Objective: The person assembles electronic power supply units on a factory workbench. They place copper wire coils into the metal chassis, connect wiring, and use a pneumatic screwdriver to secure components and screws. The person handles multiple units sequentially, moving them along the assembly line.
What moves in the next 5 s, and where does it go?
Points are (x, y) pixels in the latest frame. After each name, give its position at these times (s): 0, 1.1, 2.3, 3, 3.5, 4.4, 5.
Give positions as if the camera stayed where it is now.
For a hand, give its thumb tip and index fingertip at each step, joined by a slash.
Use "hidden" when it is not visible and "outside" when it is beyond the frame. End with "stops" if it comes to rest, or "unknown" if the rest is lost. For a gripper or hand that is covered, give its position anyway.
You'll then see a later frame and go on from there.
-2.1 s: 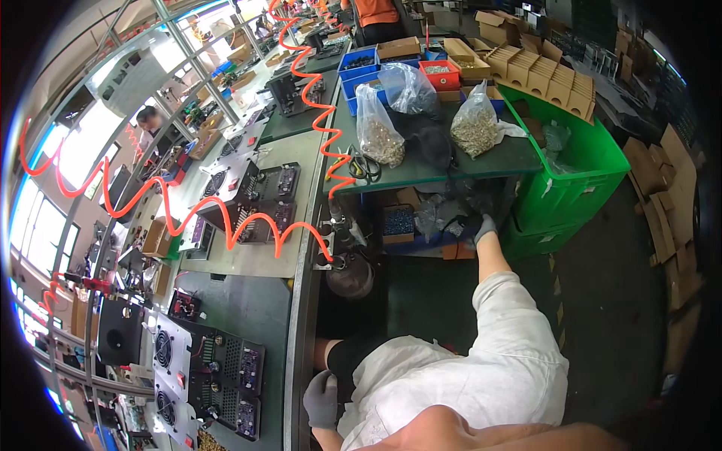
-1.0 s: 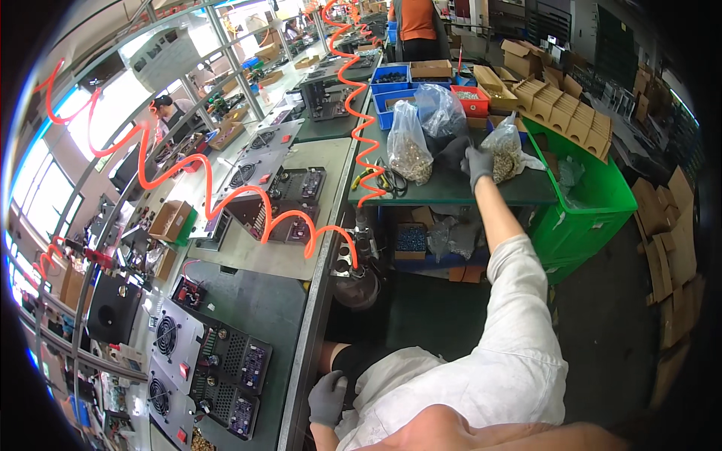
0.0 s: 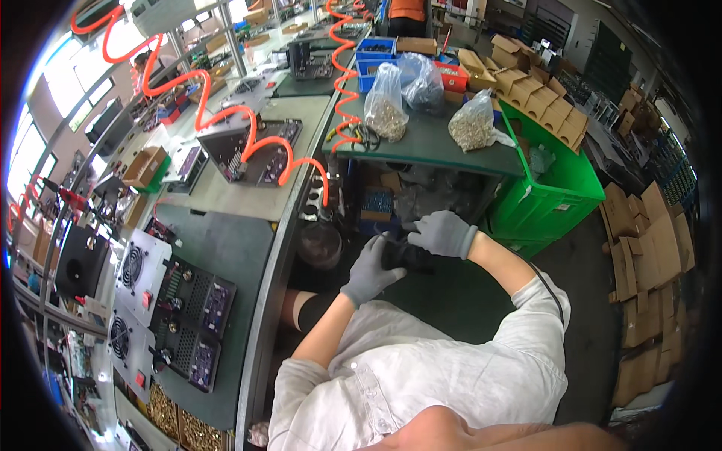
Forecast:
black fabric pouch with strap: (404, 254) (392, 223) (374, 255) (395, 266) (379, 259) (355, 271) (374, 272)
black cable: (544, 282) (452, 234) (466, 210) (456, 272) (482, 258) (453, 244) (432, 335)
left hand: (401, 271)/(384, 231) (364, 230)/(358, 205) (362, 247)/(366, 235) (401, 232)/(407, 223) (356, 240)/(350, 233) (336, 259)/(342, 257) (385, 257)/(388, 250)
right hand: (421, 240)/(417, 236) (413, 209)/(411, 208) (558, 201)/(542, 196) (403, 251)/(384, 238) (400, 238)/(402, 231) (521, 199)/(507, 218) (388, 269)/(376, 264)

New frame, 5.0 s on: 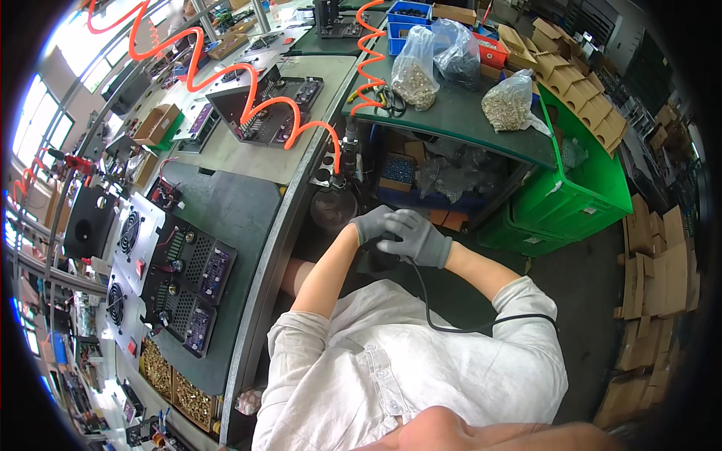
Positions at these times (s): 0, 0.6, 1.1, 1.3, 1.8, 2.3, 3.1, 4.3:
black fabric pouch with strap: (380, 255) (435, 207) (496, 30) (474, 41) (464, 98) (451, 94) stops
black cable: (434, 325) (521, 221) (578, 102) (544, 143) hidden hidden hidden hidden
grey metal chassis with fan and red switch: (159, 315) (159, 315) (159, 315) (159, 315) (159, 315) (159, 315) (141, 319) (130, 405)
grey metal chassis with fan and red switch: (173, 250) (173, 250) (173, 250) (173, 250) (173, 250) (173, 250) (217, 202) (148, 341)
dark green work pallet: (209, 254) (209, 254) (209, 254) (209, 254) (209, 254) (209, 254) (212, 285) (178, 341)
silver heatsink plate with purple board: hidden hidden hidden hidden hidden hidden (120, 305) (103, 363)
black circuit module with red wires: (165, 195) (165, 195) (165, 195) (165, 195) (165, 195) (152, 208) (137, 226) (121, 286)
left hand: (397, 233)/(401, 226) (355, 225)/(355, 217) (309, 261)/(312, 255) (294, 279)/(296, 273) (293, 293)/(295, 287) (255, 351)/(254, 345) (222, 353)/(206, 356) (199, 364)/(190, 370)
right hand: (398, 249)/(385, 242) (454, 182)/(451, 182) (529, 18)/(525, 13) (498, 41)/(497, 36) (459, 139)/(472, 142) (299, 296)/(293, 291) (266, 177)/(267, 170) (231, 225)/(216, 196)

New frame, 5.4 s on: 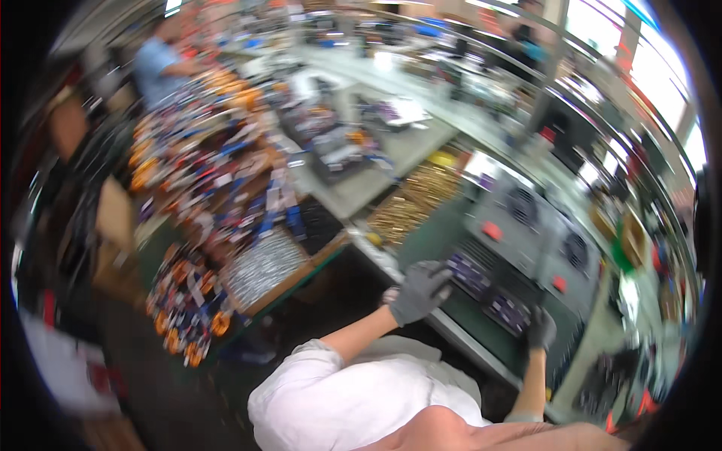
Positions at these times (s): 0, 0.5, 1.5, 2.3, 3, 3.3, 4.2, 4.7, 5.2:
grey metal chassis with fan and red switch: (500, 231) (517, 249) stops
grey metal chassis with fan and red switch: (558, 276) (550, 294) (550, 294) (550, 294) (571, 285) stops
copper coil with wire leads: hidden hidden hidden hidden (166, 267) (414, 268) (453, 249) (456, 224) (452, 280)
copper coil with wire leads: hidden hidden hidden hidden (180, 301) (424, 236) stops
dark green work pallet: (496, 282) (498, 280) (498, 280) (498, 280) (502, 287) (511, 288) (517, 294) stops
silver heatsink plate with purple board: (483, 169) (487, 187) (487, 187) (487, 187) (499, 184) (512, 188) stops
left hand: (447, 288)/(450, 271) (214, 277)/(198, 272) (189, 271)/(190, 272) (182, 262)/(180, 264) (152, 306)/(151, 266) (369, 257)/(386, 232) (446, 267)/(458, 246) (453, 238)/(456, 207) (441, 282)/(451, 266)
right hand: (535, 309)/(535, 307) (540, 295)/(540, 299) (550, 308)/(549, 315) (551, 307)/(549, 313) (548, 310)/(549, 309) (548, 309)/(547, 316) (555, 322)/(556, 314) (538, 319)/(537, 312) (508, 319)/(517, 303)

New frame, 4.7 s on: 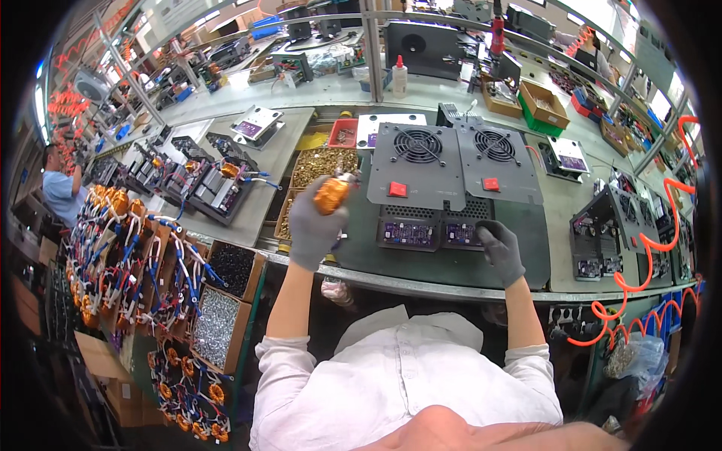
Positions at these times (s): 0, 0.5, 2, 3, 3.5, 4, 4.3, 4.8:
copper coil with wire leads: (331, 196) (355, 248) (491, 232) (494, 228) (493, 229) stops
copper coil with wire leads: (331, 217) (330, 217) (330, 217) (330, 217) (330, 217) (334, 215) (331, 213) (315, 241)
left hand: (340, 208)/(326, 181) (348, 254)/(355, 234) (484, 220)/(493, 218) (486, 218)/(494, 216) (485, 222)/(493, 221) (352, 222)/(332, 205) (337, 218)/(321, 204) (311, 244)/(318, 230)
right hand: (480, 231)/(477, 225) (440, 250)/(441, 231) (494, 190)/(491, 189) (489, 188)/(486, 186) (491, 189)/(488, 187) (589, 233)/(590, 221) (495, 232)/(492, 223) (409, 229)/(406, 213)

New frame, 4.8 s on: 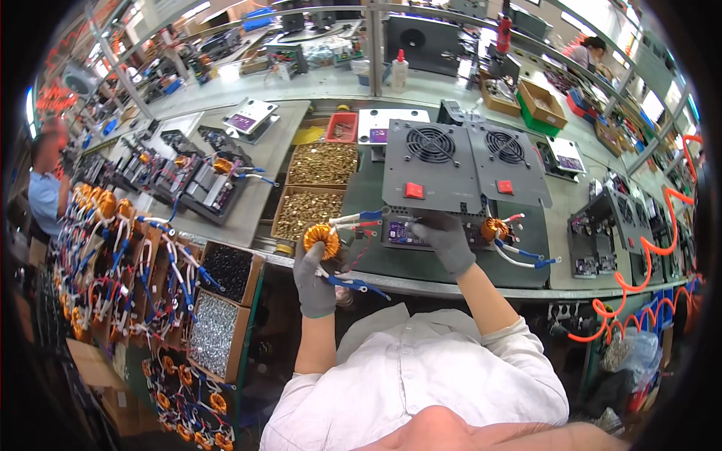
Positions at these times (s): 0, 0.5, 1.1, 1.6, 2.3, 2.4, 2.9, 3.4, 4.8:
grey metal chassis with fan and red switch: (502, 180) (502, 180) (502, 180) (502, 180) (502, 180) (502, 180) (507, 172) (489, 177) (482, 177)
copper coil with wire leads: (493, 230) (493, 230) (493, 230) (493, 230) (493, 230) (493, 230) (493, 230) (493, 230) (491, 245)
copper coil with wire leads: (320, 241) (367, 245) (426, 226) (425, 227) (425, 227) (424, 227) (419, 229) (423, 229) (415, 232)
left hand: (317, 245)/(323, 231) (366, 250)/(360, 226) (421, 223)/(429, 212) (423, 225)/(426, 214) (420, 225)/(423, 214) (424, 227)/(422, 215) (466, 233)/(464, 214) (466, 236)/(465, 216) (498, 257)/(479, 240)
right hand: (417, 229)/(413, 212) (427, 217)/(429, 210) (436, 185)/(441, 175) (436, 182)/(441, 172) (440, 177)/(443, 168) (438, 184)/(442, 173) (468, 194)/(474, 172) (467, 86)/(468, 90) (639, 360)/(651, 348)

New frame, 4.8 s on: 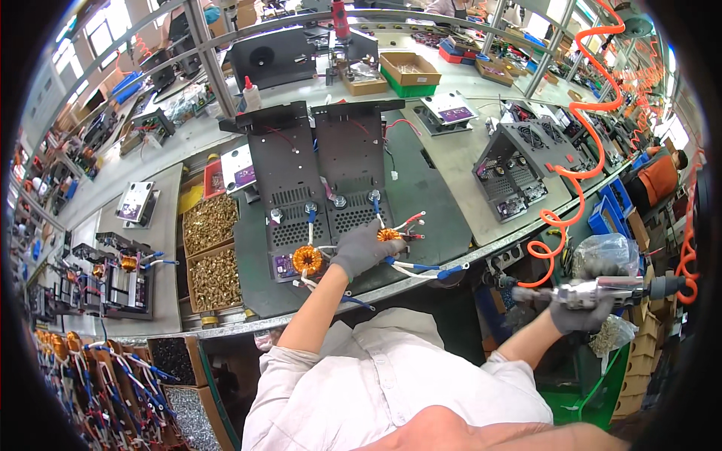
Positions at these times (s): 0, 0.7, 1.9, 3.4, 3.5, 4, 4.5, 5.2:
pneumatic screwdriver with orange hose: (598, 291) (386, 143) (330, 139) (274, 145) (265, 159) (259, 157) (513, 238) (515, 269)
left hand: (403, 245)/(380, 235) (401, 248)/(378, 235) (345, 200)/(338, 207) (287, 219)/(277, 223) (287, 218)/(280, 223) (285, 218)/(281, 222) (283, 220)/(276, 222) (292, 244)/(297, 240)
right hand: (609, 281)/(619, 263) (367, 155)/(372, 140) (316, 160)/(321, 144) (258, 174)/(259, 157) (251, 182)/(251, 166) (246, 183)/(246, 175) (449, 256)/(460, 227) (515, 263)/(517, 256)

